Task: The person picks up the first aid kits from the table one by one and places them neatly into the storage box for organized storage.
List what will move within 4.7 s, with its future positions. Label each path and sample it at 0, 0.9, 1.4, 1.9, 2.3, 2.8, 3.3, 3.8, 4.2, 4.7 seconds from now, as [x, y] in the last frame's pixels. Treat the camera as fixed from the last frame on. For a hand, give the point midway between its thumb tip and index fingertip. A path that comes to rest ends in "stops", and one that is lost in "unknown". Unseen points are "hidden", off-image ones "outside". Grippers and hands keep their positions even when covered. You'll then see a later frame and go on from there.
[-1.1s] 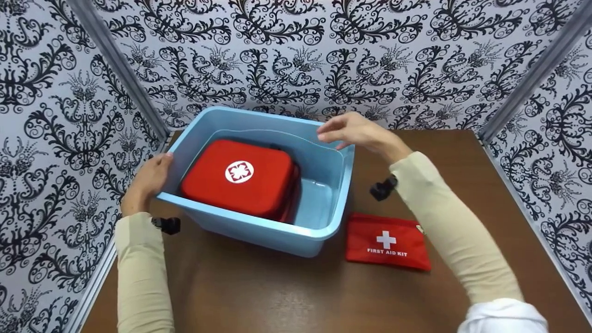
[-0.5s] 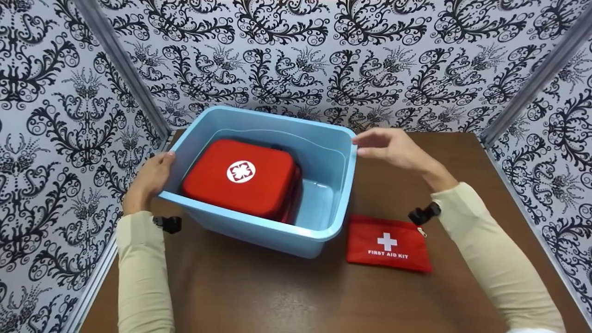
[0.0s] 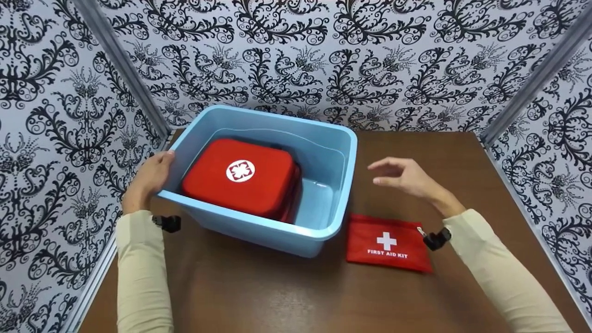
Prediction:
red first aid zipper pouch: [388, 244] [388, 244] [387, 244] [386, 247] [385, 250] [386, 238] [390, 223] [398, 207] [403, 193] [391, 177]
right hand: [373, 178] [382, 227] [384, 232] [384, 232] [389, 236] [394, 224] [401, 209] [414, 195] [423, 185] [410, 171]

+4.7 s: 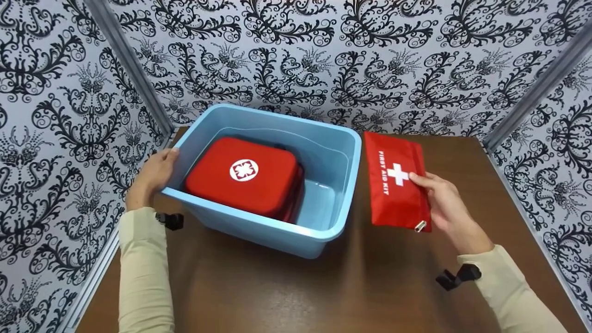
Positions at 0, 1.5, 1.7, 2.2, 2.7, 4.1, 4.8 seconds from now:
red first aid zipper pouch: [397, 179] [300, 158] [291, 157] [264, 154] [244, 158] [239, 166] [242, 167]
right hand: [414, 174] [320, 155] [311, 154] [281, 150] [258, 152] [263, 168] [268, 170]

